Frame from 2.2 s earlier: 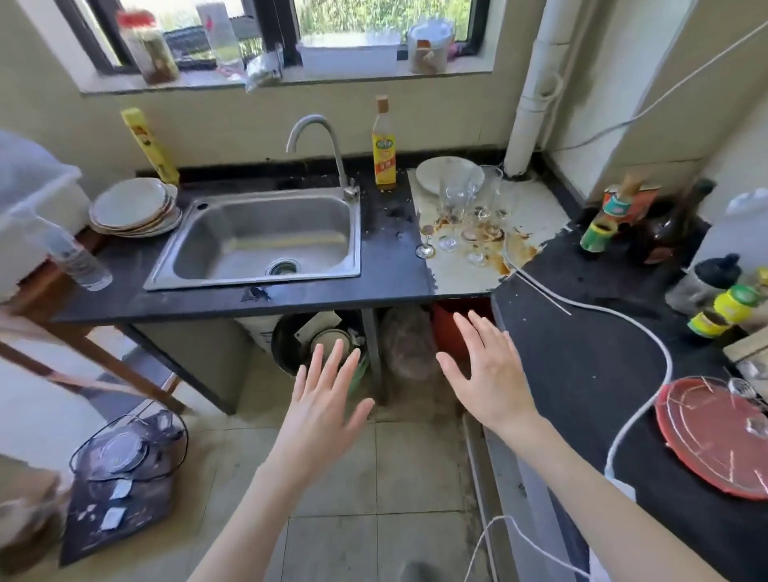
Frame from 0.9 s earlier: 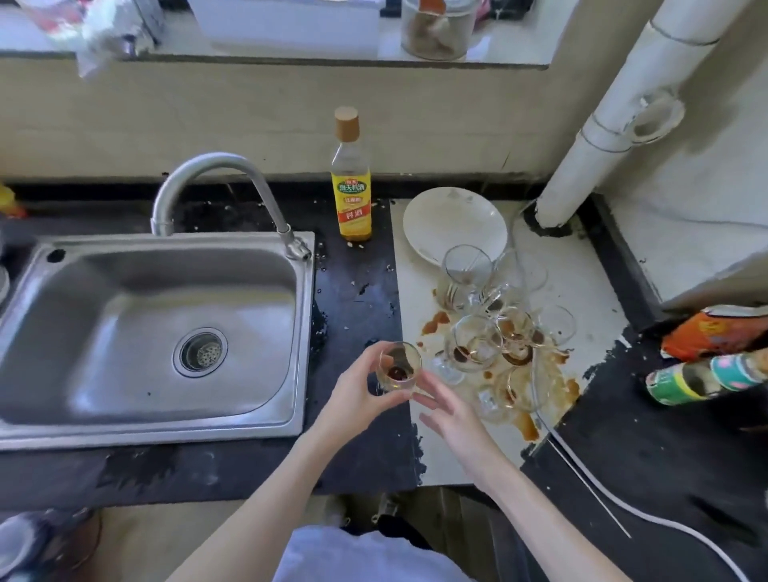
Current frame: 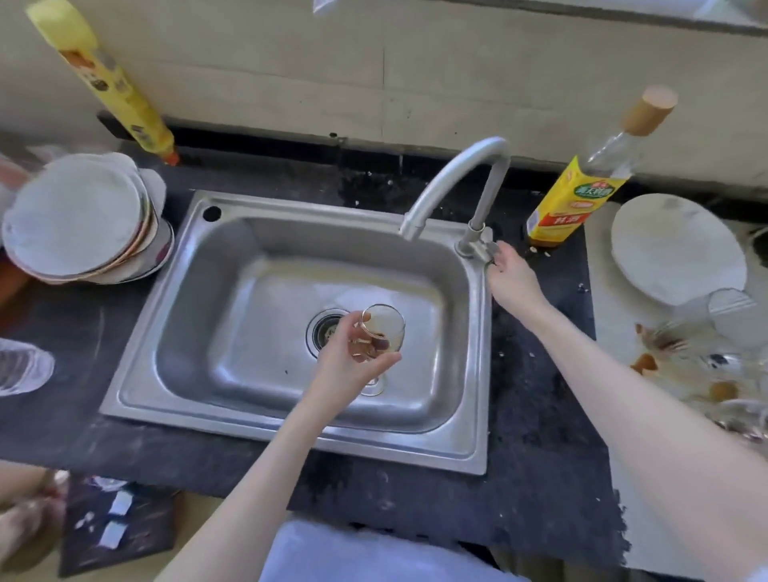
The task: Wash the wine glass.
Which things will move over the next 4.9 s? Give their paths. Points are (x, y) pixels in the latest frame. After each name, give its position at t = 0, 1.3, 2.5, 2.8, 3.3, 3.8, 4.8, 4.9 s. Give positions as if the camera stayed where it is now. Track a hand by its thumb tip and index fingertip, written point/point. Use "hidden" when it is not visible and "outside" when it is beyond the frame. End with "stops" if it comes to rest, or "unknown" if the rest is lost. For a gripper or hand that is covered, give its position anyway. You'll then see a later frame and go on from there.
small wine glass: (377, 337) (382, 331) (385, 317) (382, 319) (386, 307) (389, 313) (404, 306) (405, 308)
left hand: (396, 358)/(374, 319) (385, 313)/(389, 335) (387, 266)/(394, 285) (388, 266)/(379, 278) (398, 267)/(383, 271) (399, 270)/(397, 277) (385, 314)/(404, 306) (387, 335)/(413, 307)
right hand: (492, 264)/(494, 241) (406, 321)/(397, 332) (394, 287)/(377, 326) (400, 277)/(378, 307) (407, 268)/(381, 315) (411, 276)/(390, 326) (412, 264)/(390, 295) (412, 263)/(393, 303)

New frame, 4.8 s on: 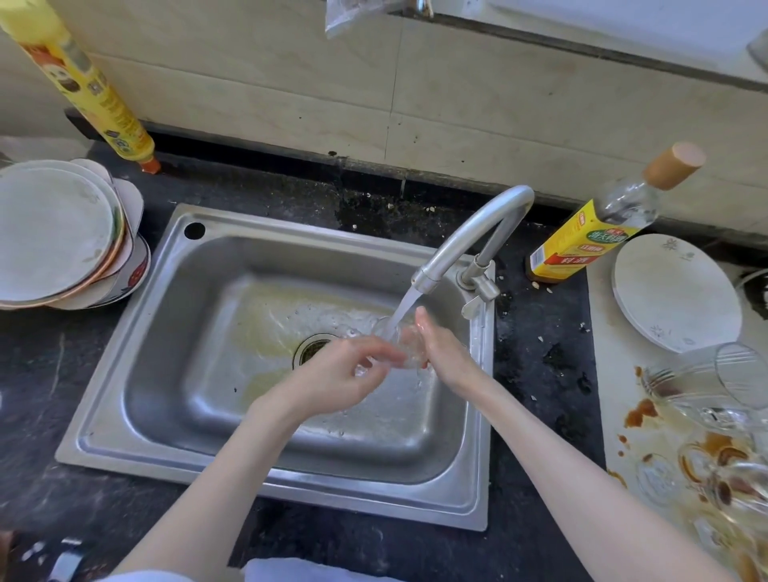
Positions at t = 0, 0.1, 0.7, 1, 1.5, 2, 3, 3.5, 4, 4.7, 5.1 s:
left hand: (388, 362)/(408, 352) (389, 382)/(417, 352) (394, 382)/(404, 378) (401, 372)/(404, 370) (402, 349)/(389, 344) (394, 364)/(388, 352) (392, 366)/(387, 357) (398, 369)/(398, 360) (390, 379)/(402, 376) (388, 386)/(402, 379) (384, 387)/(393, 381)
right hand: (417, 304)/(390, 332) (418, 304)/(395, 346) (411, 314)/(393, 352) (393, 325)/(385, 356) (405, 307)/(381, 344) (387, 318)/(388, 328) (400, 319)/(382, 350) (400, 319)/(386, 334) (424, 304)/(396, 358) (408, 310)/(390, 371) (405, 315)/(394, 372)

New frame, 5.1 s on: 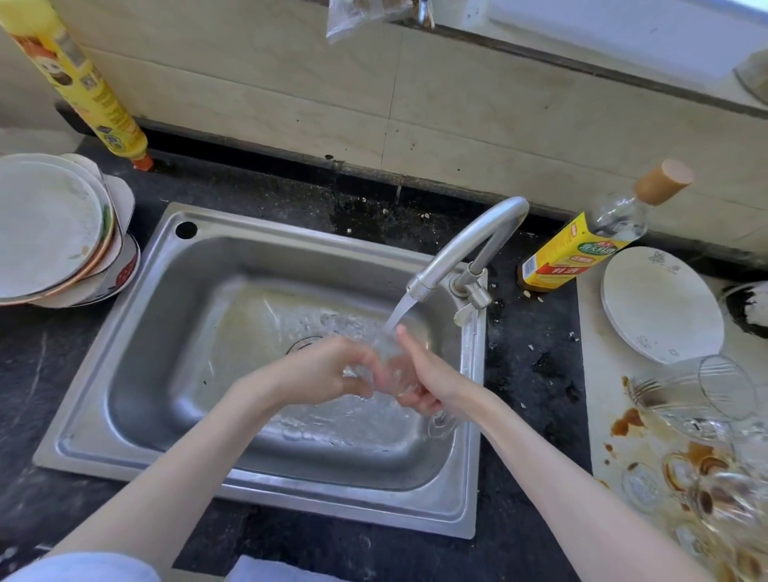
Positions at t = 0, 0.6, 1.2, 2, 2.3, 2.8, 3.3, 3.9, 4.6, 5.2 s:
small wine glass: (392, 366) (397, 341) (389, 342) (361, 343) (347, 332) (370, 318) (388, 339) (382, 347) (396, 324) (366, 330)
metal faucet handle: (472, 306) (472, 306) (472, 306) (472, 306) (472, 306) (472, 306) (472, 306) (472, 306) (483, 292) (485, 296)
left hand: (376, 394)/(385, 387) (379, 311)/(386, 322) (384, 291)/(391, 314) (339, 319)/(361, 341) (332, 292)/(325, 309) (388, 306)/(367, 286) (412, 365)/(395, 319) (408, 369)/(389, 324) (419, 349)/(396, 304) (386, 326)/(364, 305)
right hand: (398, 321)/(386, 378) (400, 307)/(382, 366) (409, 312)/(363, 357) (390, 302)/(381, 334) (378, 357)/(368, 365) (378, 351)/(381, 370) (425, 342)/(417, 332) (451, 329)/(445, 322) (509, 292)/(485, 289) (395, 353)/(381, 371)

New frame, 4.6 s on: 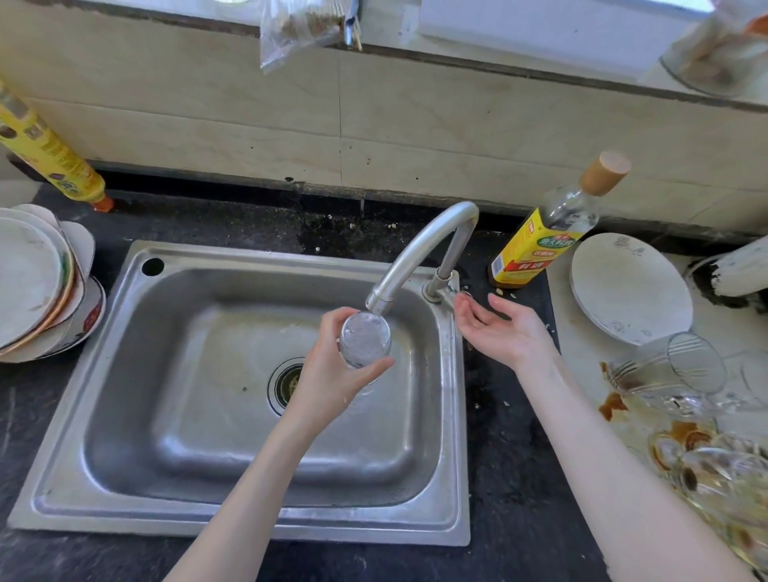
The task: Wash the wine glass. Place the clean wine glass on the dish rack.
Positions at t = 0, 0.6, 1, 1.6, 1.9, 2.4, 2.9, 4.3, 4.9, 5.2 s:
small wine glass: (365, 340) (338, 346) (359, 363) (391, 403) (498, 498) hidden hidden hidden hidden hidden
left hand: (390, 361)/(362, 320) (356, 342)/(334, 323) (358, 385)/(345, 359) (372, 430)/(362, 370) (447, 579)/(430, 462) unknown
right hand: (476, 293)/(453, 293) (371, 367)/(358, 386) (389, 349)/(380, 354) (400, 390)/(409, 427) (527, 544)/(511, 527) unknown

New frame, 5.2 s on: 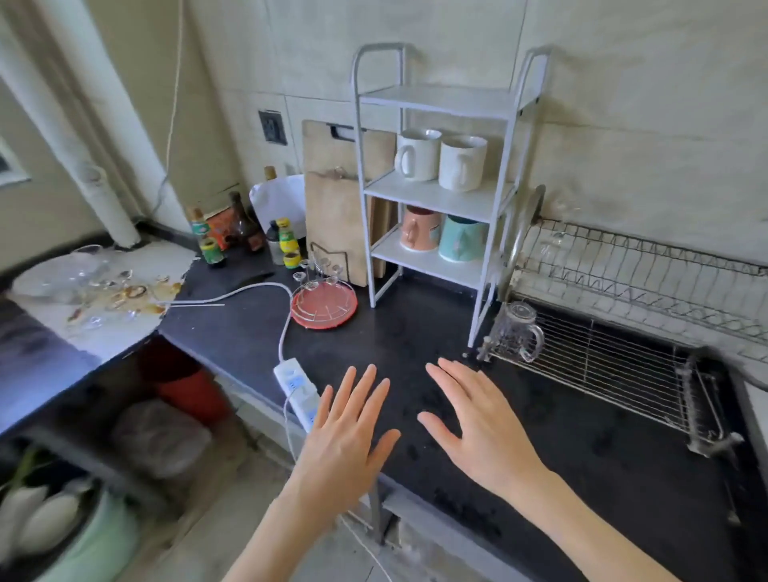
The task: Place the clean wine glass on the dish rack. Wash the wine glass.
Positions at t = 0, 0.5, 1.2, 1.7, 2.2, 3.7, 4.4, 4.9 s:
larger wine glass: (75, 301) (75, 301) (75, 301) (75, 301) (72, 305) outside outside outside
left hand: (395, 422)/(380, 391) (53, 565)/(53, 545) outside outside (70, 290)/(42, 281) outside outside outside
right hand: (423, 401)/(428, 371) (88, 534)/(112, 477) outside (30, 290)/(39, 272) (61, 269)/(66, 260) outside outside outside

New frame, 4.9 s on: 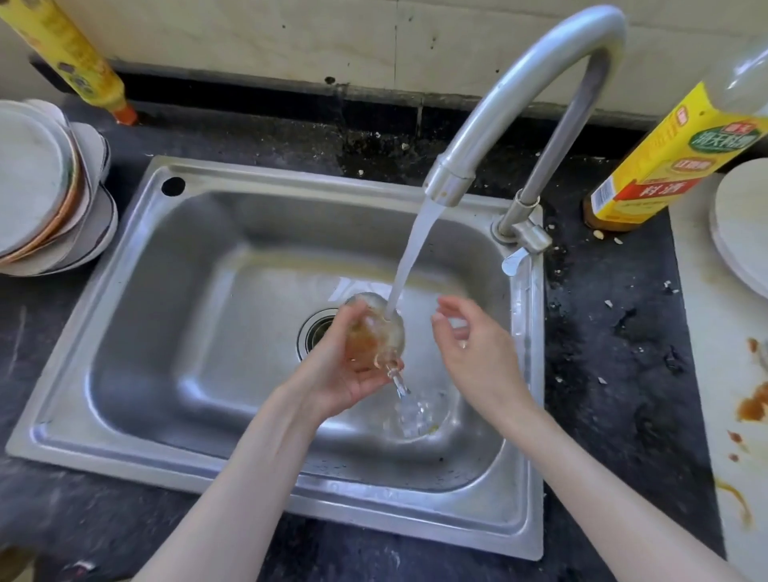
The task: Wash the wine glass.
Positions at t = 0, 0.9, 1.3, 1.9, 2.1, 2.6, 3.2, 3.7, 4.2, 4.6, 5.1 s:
larger wine glass: (374, 340) (392, 323) (394, 318) (390, 335) (393, 333) (390, 328) (402, 315) (395, 314) (406, 329) (415, 313) (432, 300)
left hand: (376, 304)/(392, 330) (392, 259)/(390, 279) (404, 268)/(395, 277) (396, 288)/(370, 282) (401, 282)/(373, 278) (405, 284)/(376, 269) (385, 284)/(371, 271) (352, 302)/(359, 287) (338, 348)/(358, 324) (382, 336)/(394, 303) (409, 336)/(404, 324)
right hand: (431, 315)/(430, 299) (423, 280)/(379, 344) (428, 284)/(401, 343) (416, 301)/(366, 357) (427, 299)/(371, 349) (428, 291)/(390, 357) (444, 289)/(391, 318) (423, 268)/(395, 307) (436, 282)/(443, 303) (466, 272)/(422, 315) (468, 266)/(427, 297)

